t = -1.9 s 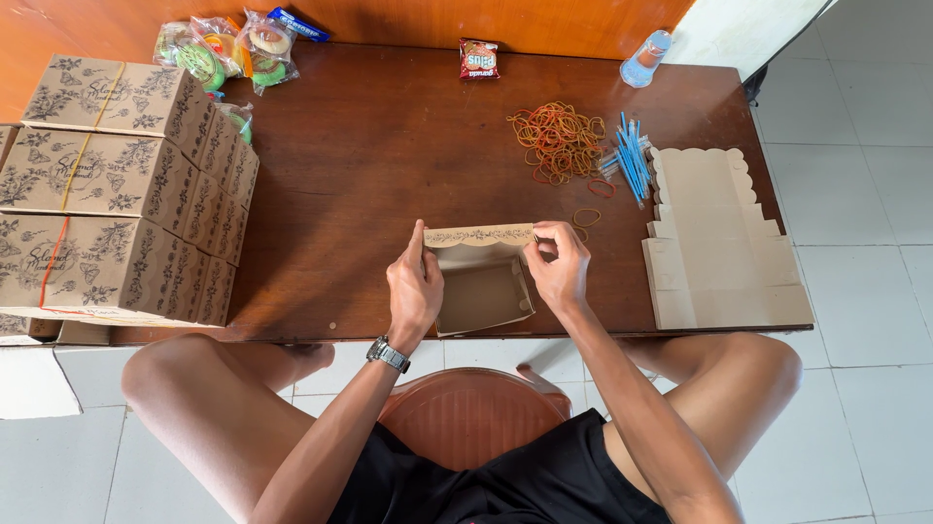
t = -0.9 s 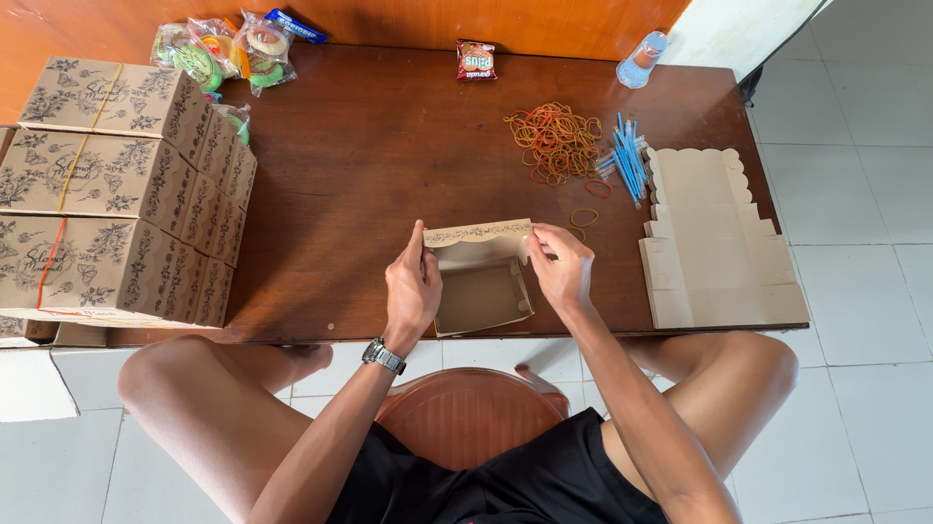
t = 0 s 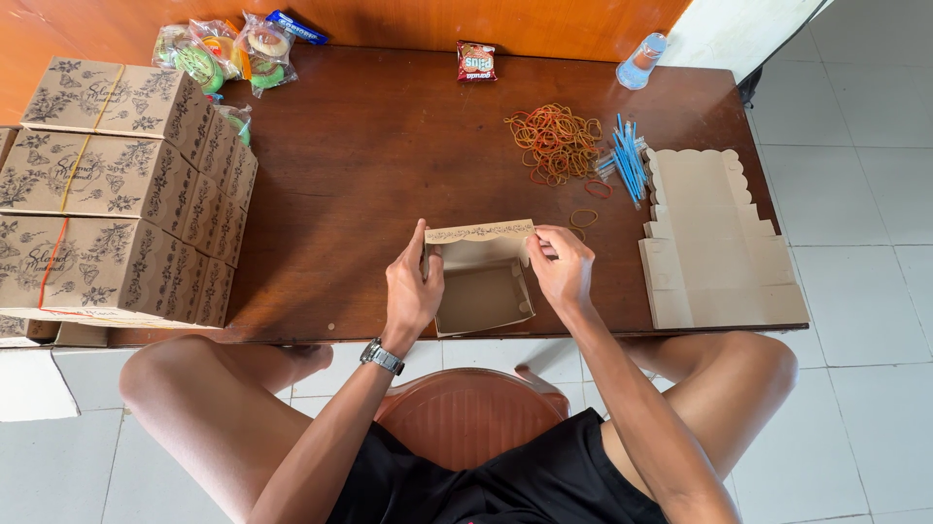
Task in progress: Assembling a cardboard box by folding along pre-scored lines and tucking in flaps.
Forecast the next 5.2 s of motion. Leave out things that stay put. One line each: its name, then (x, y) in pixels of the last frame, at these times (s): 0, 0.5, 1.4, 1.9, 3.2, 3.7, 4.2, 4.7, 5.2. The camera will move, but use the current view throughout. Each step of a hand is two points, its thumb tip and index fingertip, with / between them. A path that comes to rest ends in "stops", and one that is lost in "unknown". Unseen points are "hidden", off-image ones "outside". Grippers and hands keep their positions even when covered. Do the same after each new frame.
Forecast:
brown cardboard box with scalloped lid: (481, 277) (484, 276) (508, 278) stops
left hand: (430, 256)/(421, 224) (432, 254)/(427, 232) (457, 270)/(455, 260) (448, 256)/(452, 248) (452, 259)/(456, 257) (456, 263)/(458, 257) (465, 268)/(460, 240) (464, 266)/(462, 239) (459, 273)/(463, 241)
right hand: (534, 236)/(533, 237) (534, 236)/(545, 219) (462, 261)/(469, 259) (474, 254)/(473, 256) (465, 267)/(466, 259) (468, 266)/(467, 258) (472, 260)/(474, 254) stops

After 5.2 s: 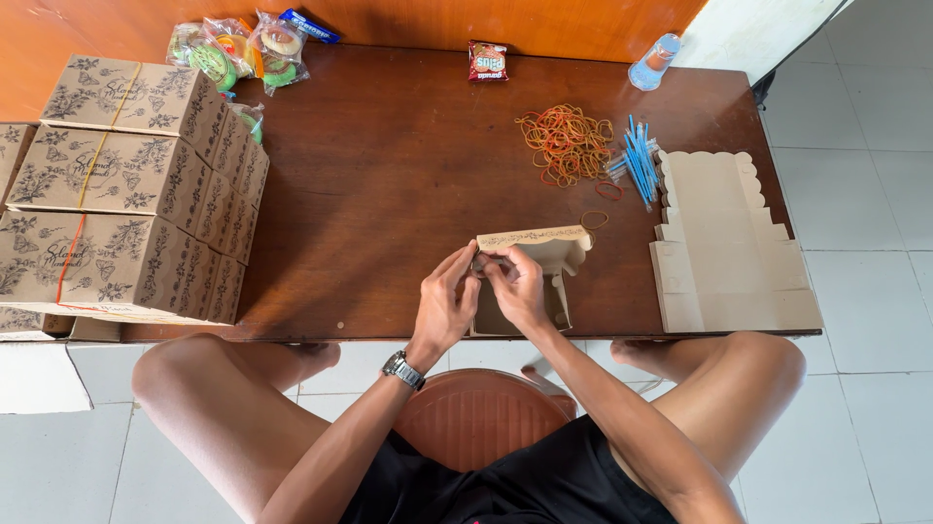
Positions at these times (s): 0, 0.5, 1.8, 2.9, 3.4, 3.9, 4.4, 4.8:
brown cardboard box with scalloped lid: (525, 278) (525, 276) (521, 271) (518, 270) (511, 262) (508, 257) (475, 264) (451, 277)
left hand: (470, 275)/(475, 243) (470, 272)/(472, 241) (478, 288)/(472, 244) (473, 276)/(462, 233) (474, 277)/(469, 254) (483, 276)/(476, 257) (489, 279)/(491, 257) (497, 282)/(511, 257)
right hand: (482, 258)/(483, 253) (485, 253)/(484, 252) (485, 268)/(474, 250) (481, 263)/(471, 245) (572, 226)/(565, 219) (552, 234)/(564, 223) (514, 261)/(526, 241) (498, 274)/(508, 254)

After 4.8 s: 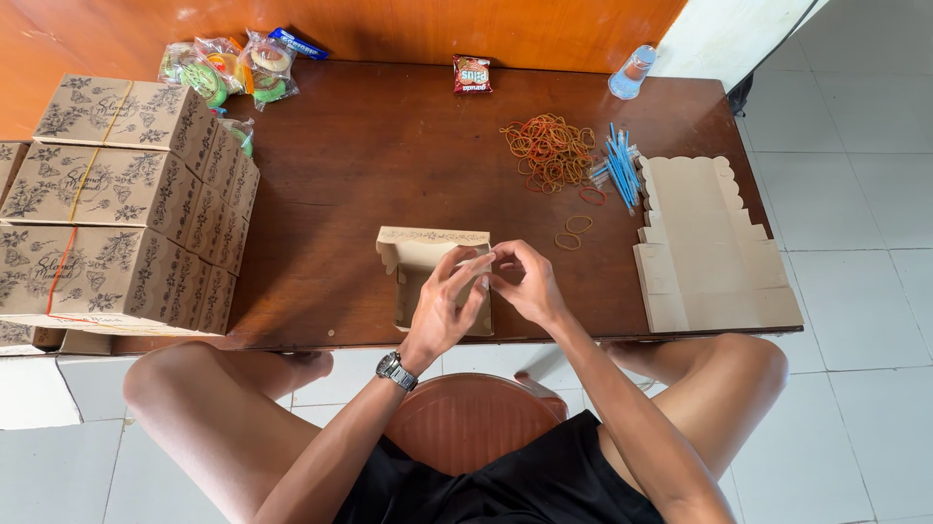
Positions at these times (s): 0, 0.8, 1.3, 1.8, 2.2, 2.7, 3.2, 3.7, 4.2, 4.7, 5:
left hand: (481, 283)/(493, 259) (489, 287)/(494, 259) (489, 284)/(490, 254) (492, 283)/(493, 254) (479, 275)/(483, 262) (486, 265)/(484, 255) (485, 267)/(480, 262) (487, 267)/(483, 261) (481, 263)/(479, 261) stops
right hand: (484, 276)/(493, 257) (495, 259)/(495, 242) (501, 257)/(497, 245) (496, 252)/(496, 246) (496, 255)/(497, 253) (489, 260)/(491, 257) stops

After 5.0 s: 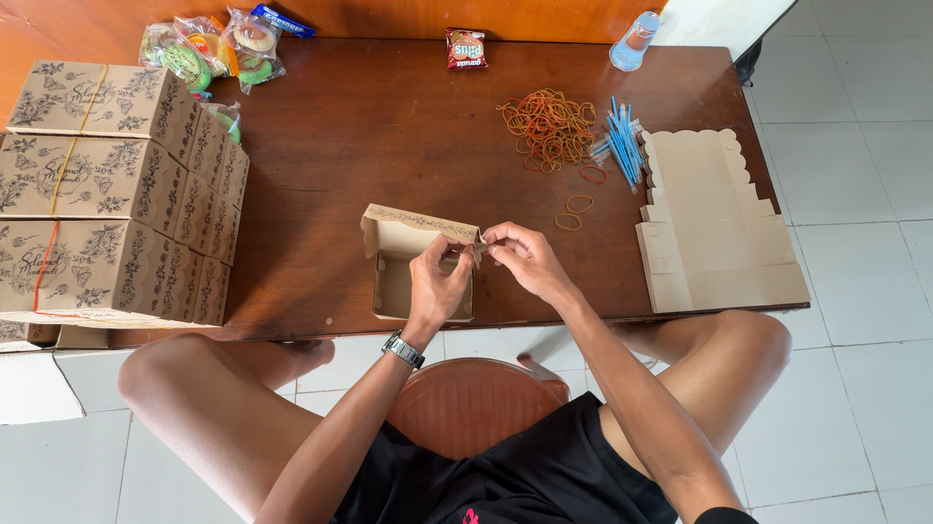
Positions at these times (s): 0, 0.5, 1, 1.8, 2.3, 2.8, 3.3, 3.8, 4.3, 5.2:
brown cardboard box with scalloped lid: (421, 263) (419, 264) (423, 261) (420, 261) (417, 260) (414, 259) (413, 258) (426, 255) (447, 249) (481, 254)
left hand: (472, 250)/(473, 250) (473, 251)/(473, 253) (472, 250)/(473, 248) (470, 250)/(472, 245) (470, 249)/(475, 239) (466, 245)/(468, 239) (459, 242)/(466, 242) (480, 258)/(479, 230) (458, 274)/(466, 257) (456, 255)/(440, 232)
right hand: (490, 250)/(483, 243) (490, 251)/(483, 243) (485, 253)/(481, 242) (481, 253)/(479, 244) (480, 251)/(478, 238) (474, 252)/(469, 240) (477, 247)/(468, 231) (479, 239)/(482, 219) (507, 221)/(508, 210) (545, 217)/(542, 216)

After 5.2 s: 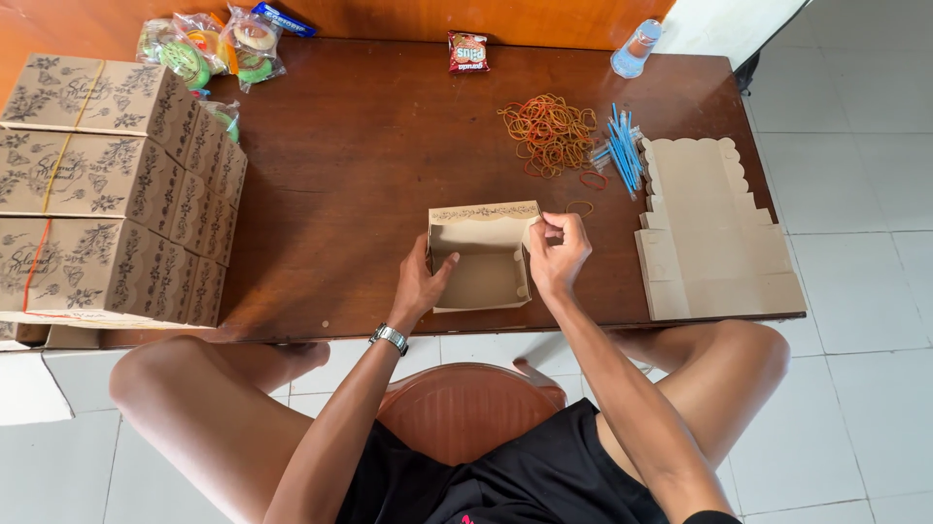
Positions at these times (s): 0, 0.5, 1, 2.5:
left hand: (456, 259)/(440, 235) (442, 248)/(429, 243) (438, 247)/(416, 207) (446, 260)/(451, 237)
right hand: (546, 222)/(544, 221) (515, 220)/(531, 208) (511, 230)/(525, 225) (490, 245)/(494, 244)

